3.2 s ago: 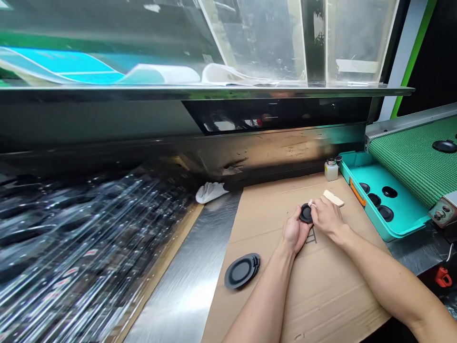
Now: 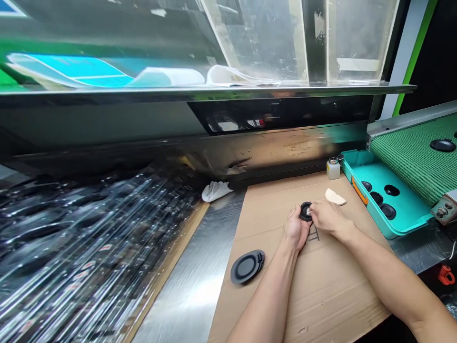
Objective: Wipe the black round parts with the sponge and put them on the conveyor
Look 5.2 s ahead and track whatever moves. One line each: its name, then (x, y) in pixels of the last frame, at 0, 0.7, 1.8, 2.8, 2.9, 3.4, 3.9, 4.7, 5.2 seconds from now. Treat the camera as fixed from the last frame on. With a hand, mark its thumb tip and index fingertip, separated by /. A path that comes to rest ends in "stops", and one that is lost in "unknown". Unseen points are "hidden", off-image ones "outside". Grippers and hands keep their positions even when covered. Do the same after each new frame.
black round part: (306, 212) (296, 209) (300, 207) (308, 210) (306, 209) (304, 203) (303, 213) (304, 210) (296, 206)
cream half-round sponge: (335, 197) (335, 197) (303, 196) (309, 197) (310, 199) (306, 212) (307, 205) (317, 196) (332, 199)
white cloth-wrapped swab: (309, 211) (314, 216) (348, 223) (348, 223) (348, 223) (348, 223) (348, 223) (348, 223) (327, 206)
left hand: (298, 204)/(306, 202) (288, 204)/(299, 199) (295, 202)/(308, 193) (301, 201)/(309, 199) (298, 202)/(307, 200) (299, 201)/(308, 199) (297, 204)/(305, 201) (293, 203)/(303, 197) (287, 201)/(298, 196)
right hand: (309, 210)/(307, 213) (315, 212)/(316, 215) (302, 206)/(308, 195) (311, 200)/(311, 192) (312, 200)/(312, 192) (309, 207)/(311, 207) (308, 205)/(310, 203) (320, 193)/(325, 192) (333, 208)/(335, 208)

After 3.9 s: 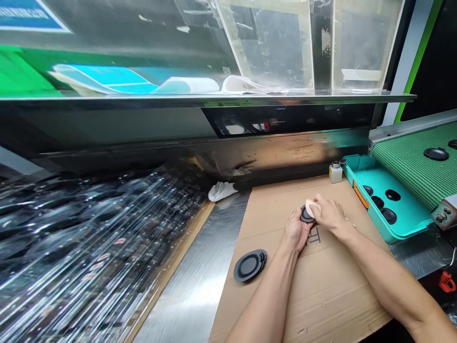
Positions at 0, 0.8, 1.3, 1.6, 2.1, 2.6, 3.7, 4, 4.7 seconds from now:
black round part: (306, 215) (306, 212) (299, 209) (307, 213) (303, 212) (306, 213) (300, 210) stops
cream half-round sponge: (311, 207) (320, 198) (334, 201) (334, 201) (334, 201) (334, 201) (305, 207) (302, 210) (326, 203)
white cloth-wrapped swab: (353, 225) (353, 225) (329, 209) (308, 208) (307, 209) (307, 205) (317, 239) stops
left hand: (300, 207)/(307, 204) (296, 206)/(306, 200) (290, 204)/(301, 199) (300, 204)/(307, 201) (296, 205)/(305, 201) (300, 205)/(306, 205) (292, 205)/(300, 199) (295, 205)/(303, 201) (290, 202)/(299, 197)
right hand: (310, 208)/(313, 205) (322, 196)/(327, 195) (335, 211)/(336, 211) (315, 209)/(311, 208) (312, 214)/(309, 214) (312, 207)/(311, 208) (309, 214)/(307, 207) (304, 217)/(301, 210) (327, 208)/(328, 202)

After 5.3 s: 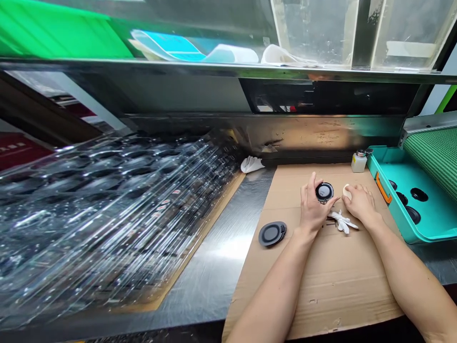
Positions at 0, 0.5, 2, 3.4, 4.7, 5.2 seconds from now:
black round part: (324, 191) hidden (293, 185) (298, 188) (302, 184) (298, 183)
white cloth-wrapped swab: (343, 222) (334, 227) (334, 211) (342, 217) stops
right hand: (345, 196)/(347, 192) (329, 209)/(332, 211) (326, 213)/(326, 208) (345, 197)/(344, 195) (342, 194)/(343, 194) (337, 195)/(340, 194)

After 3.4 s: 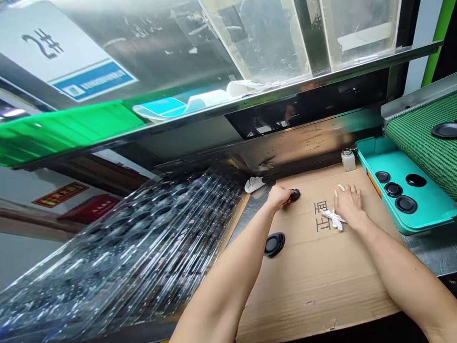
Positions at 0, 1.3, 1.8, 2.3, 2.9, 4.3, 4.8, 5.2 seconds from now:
black round part: (446, 131) (446, 131) (446, 131) (409, 141) hidden (313, 203) (316, 199) (312, 199)
cream half-round sponge: (341, 189) (337, 189) (340, 187) (327, 191) (310, 198) (316, 201) (320, 190) (334, 192)
left hand: (297, 191)/(291, 194) (302, 191)/(299, 186) (340, 155)/(337, 150) (408, 134)/(393, 138) (308, 192)/(318, 190) (311, 192)/(317, 189) (311, 193)/(317, 191) (304, 193)/(314, 189)

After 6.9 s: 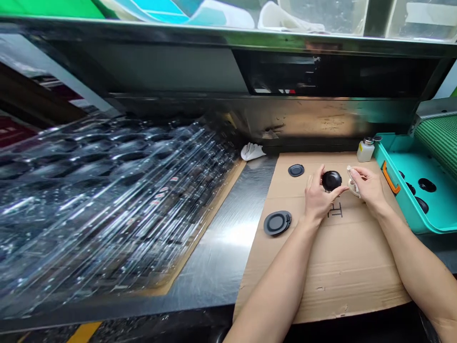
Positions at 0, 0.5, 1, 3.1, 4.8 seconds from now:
black round part: (331, 180) (335, 181) (333, 182) (331, 190) hidden
white cloth-wrapped swab: (353, 182) (348, 199) (336, 177) (346, 177) (343, 206)
left hand: (346, 187)/(327, 168) (348, 184)/(329, 166) (326, 173)/(338, 178) (329, 181)/(335, 182) unknown
right hand: (350, 169)/(347, 172) (338, 180)/(334, 179) (337, 180)/(337, 183) (347, 176)/(344, 179) outside

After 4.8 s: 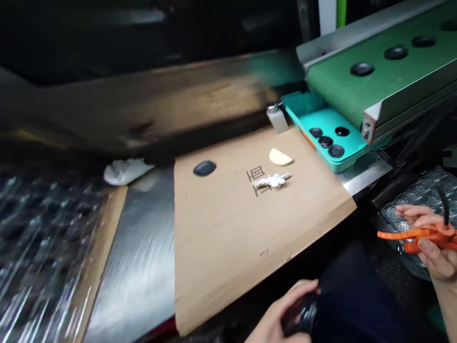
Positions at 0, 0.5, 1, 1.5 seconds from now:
orange air blow gun: (427, 238) (351, 306) (349, 288) (347, 293)
right hand: (413, 234)/(410, 225) (343, 311)/(351, 317) (343, 293)/(355, 299) (341, 300)/(352, 306)

